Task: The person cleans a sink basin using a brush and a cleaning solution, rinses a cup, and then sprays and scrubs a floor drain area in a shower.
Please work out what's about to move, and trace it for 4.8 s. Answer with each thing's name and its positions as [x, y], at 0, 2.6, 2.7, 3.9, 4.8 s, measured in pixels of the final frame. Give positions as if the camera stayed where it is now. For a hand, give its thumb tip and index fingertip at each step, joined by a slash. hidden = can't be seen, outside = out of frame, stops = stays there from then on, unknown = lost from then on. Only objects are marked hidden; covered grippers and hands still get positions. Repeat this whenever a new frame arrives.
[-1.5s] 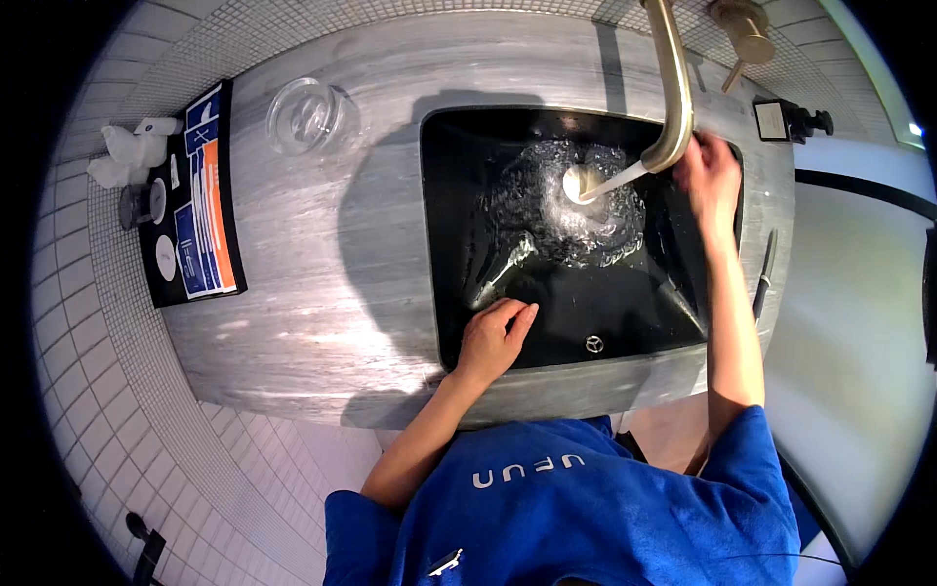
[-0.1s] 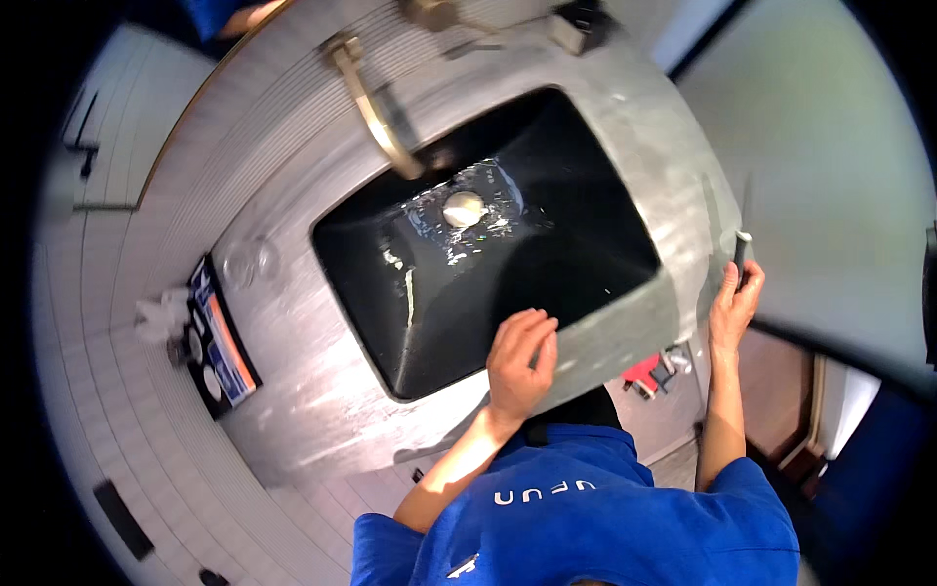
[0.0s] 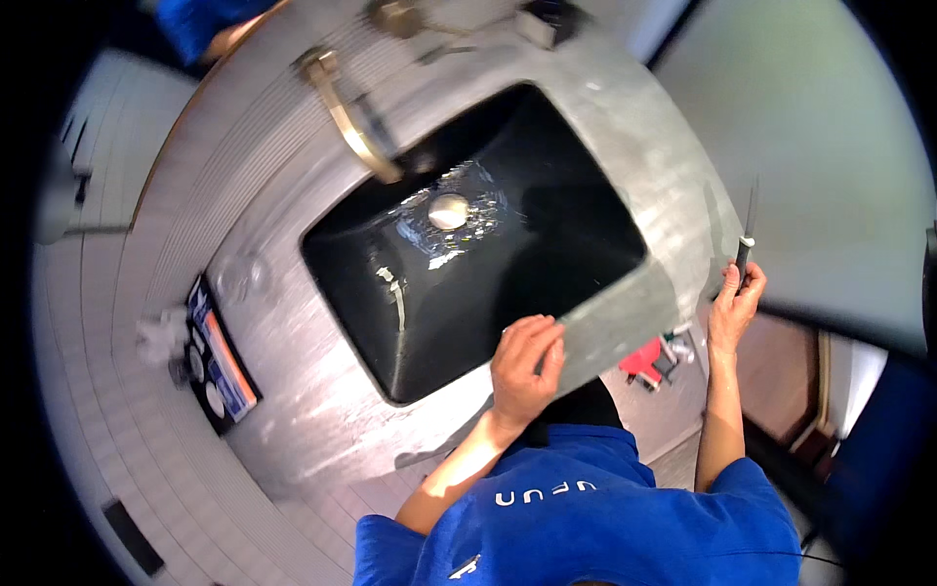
cream long-handled scrub brush: hidden [664, 397] [670, 393] [697, 374] [695, 562]
spray bottle of teal cleaner: hidden [670, 342] [670, 342] [688, 375] [716, 538]
left hand: [557, 342]/[556, 330] [559, 411]/[552, 400] [559, 410]/[551, 398] [583, 390]/[585, 370] [712, 544]/[720, 538]
right hand: [730, 269]/[739, 267] [671, 415]/[673, 416] [676, 419]/[675, 419] [677, 386]/[678, 388] [704, 555]/[698, 551]

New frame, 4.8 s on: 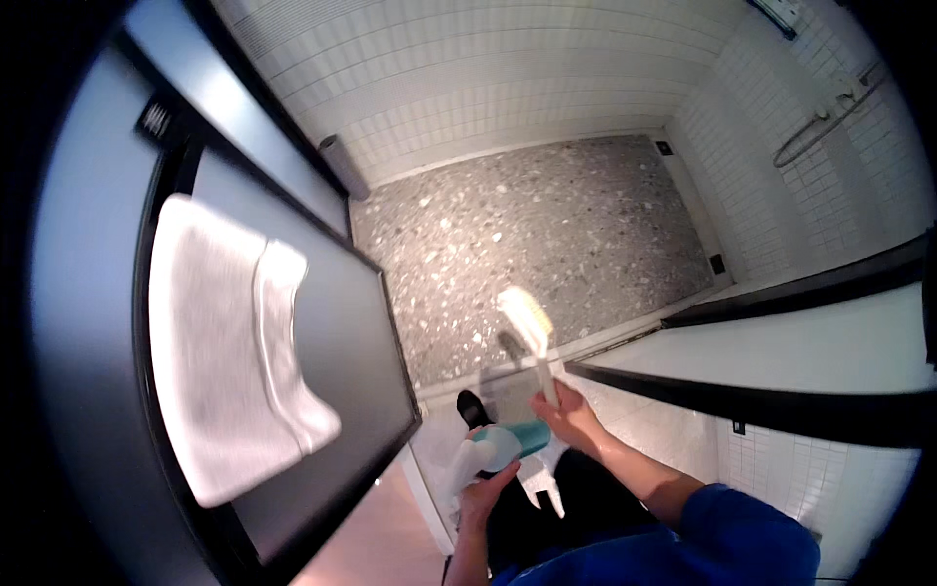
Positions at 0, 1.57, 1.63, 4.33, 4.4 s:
cream long-handled scrub brush: [534, 340] [655, 196] [659, 199] [539, 289] [528, 297]
spray bottle of teal cleaner: [501, 447] [590, 117] [599, 120] [589, 186] [590, 189]
left hand: [522, 465]/[483, 430] [607, 110]/[600, 109] [613, 110]/[606, 108] [597, 204]/[602, 208] [601, 212]/[608, 214]
right hand: [529, 402]/[535, 401] [637, 192]/[636, 196] [637, 191]/[636, 196] [523, 258]/[516, 258] [511, 266]/[504, 266]

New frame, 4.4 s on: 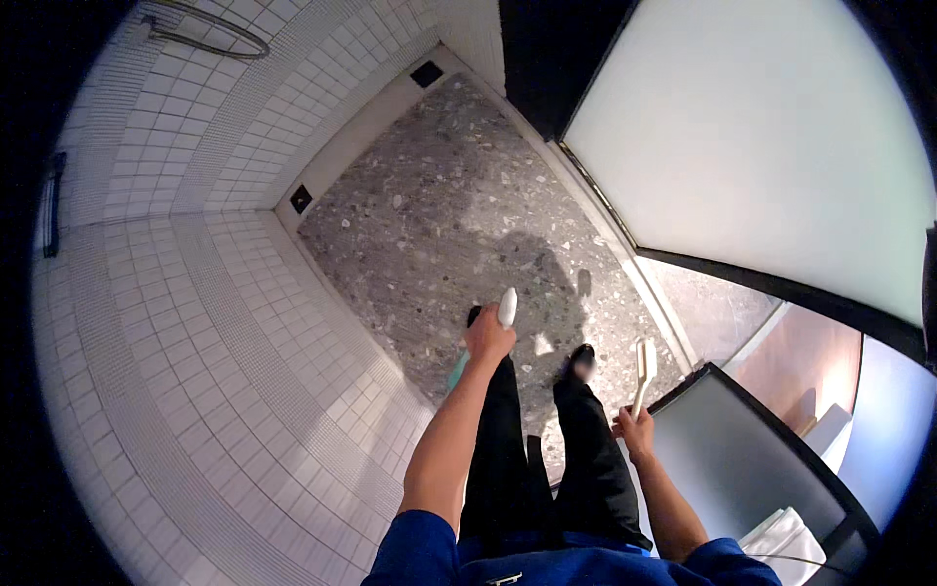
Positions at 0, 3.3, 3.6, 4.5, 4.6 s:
cream long-handled scrub brush: [643, 377] [662, 338] [578, 259] [467, 104] [467, 104]
spray bottle of teal cleaner: [477, 347] [420, 351] [326, 236] [413, 22] [415, 19]
left hand: [505, 324]/[498, 308] [445, 351]/[419, 334] [345, 223]/[329, 216] [417, 28]/[410, 18] [420, 23]/[414, 14]
right hand: [620, 409]/[620, 413] [663, 370]/[671, 383] [572, 288]/[588, 303] [475, 113]/[487, 118] [477, 115]/[488, 117]

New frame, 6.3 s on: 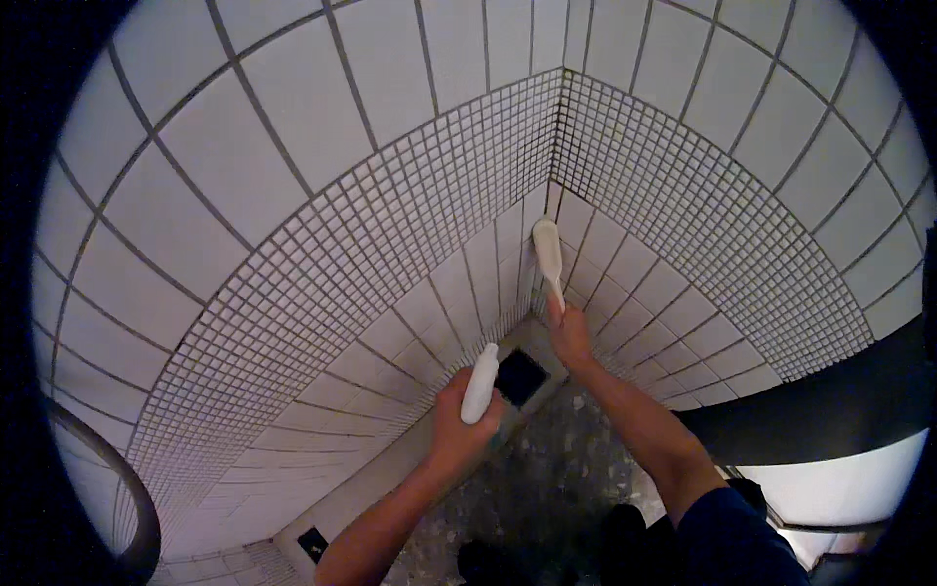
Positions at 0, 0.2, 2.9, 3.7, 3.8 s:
cream long-handled scrub brush: [550, 261] [551, 135] [474, 339] [499, 340] [494, 354]
spray bottle of teal cleaner: [479, 387] [462, 398] [418, 453] [426, 446] [432, 442]
left hand: [494, 395]/[488, 378] [480, 408]/[473, 382] [417, 452]/[404, 432] [424, 447]/[405, 426] [428, 440]/[418, 420]
right hand: [553, 286]/[548, 299] [537, 201]/[536, 229] [461, 370]/[443, 386] [476, 360]/[458, 388] [493, 372]/[472, 396]

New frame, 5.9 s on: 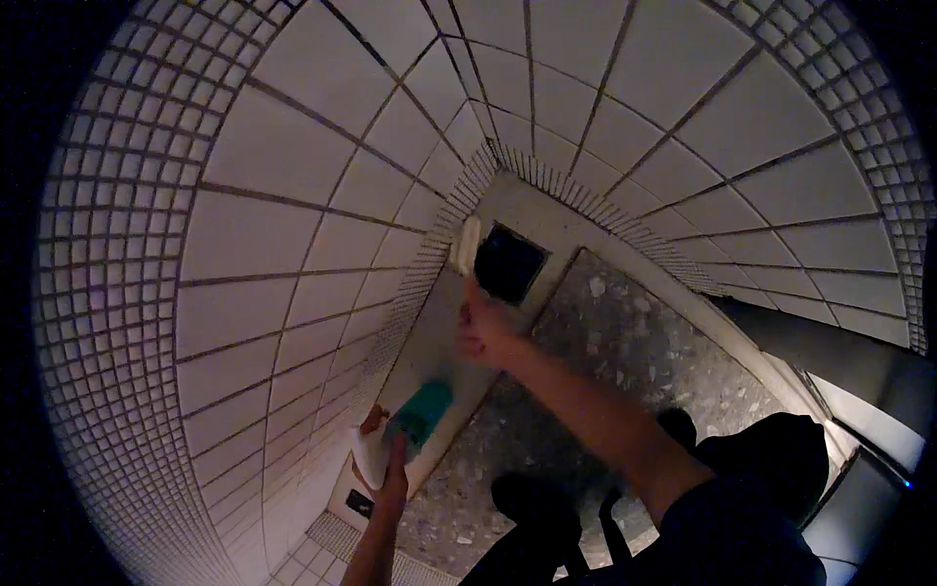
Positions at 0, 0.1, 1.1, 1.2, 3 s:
cream long-handled scrub brush: [467, 253] [496, 219] [458, 293] [421, 371] [586, 224]
spray bottle of teal cleaner: [406, 426] [413, 423] [403, 436] [392, 445] [411, 373]
left hand: [406, 430]/[382, 405] [406, 437]/[379, 410] [400, 445]/[375, 429] [385, 454]/[361, 438] [429, 368]/[404, 346]
right hand: [489, 256]/[488, 297] [494, 248]/[495, 287] [457, 314]/[452, 351] [437, 375]/[445, 407] [579, 252]/[588, 260]

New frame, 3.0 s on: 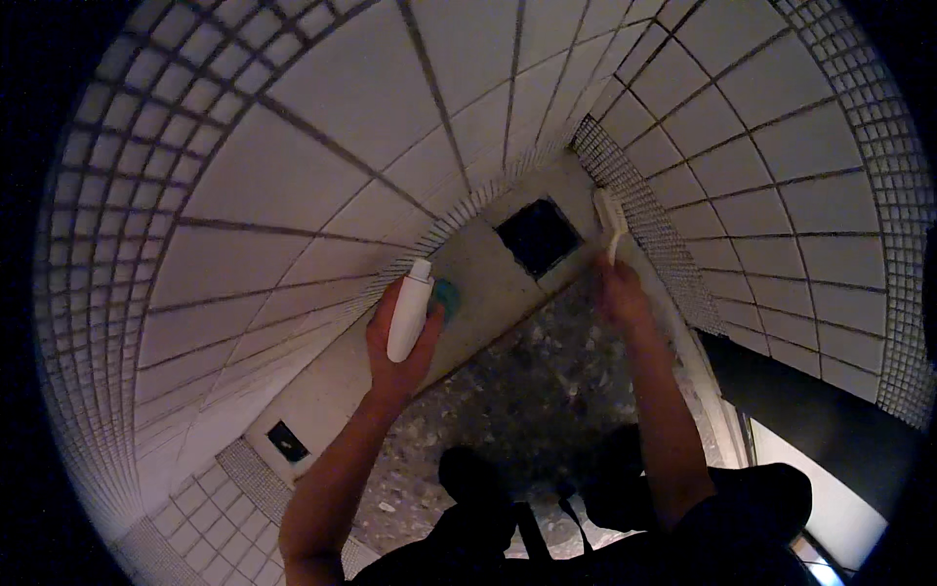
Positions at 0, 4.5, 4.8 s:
cream long-handled scrub brush: [612, 227] [617, 260] [571, 173]
left hand: [440, 307]/[421, 276] [428, 303]/[412, 277] [419, 308]/[397, 285]
right hand: [598, 250]/[599, 261] [629, 301]/[632, 308] [558, 209]/[559, 217]

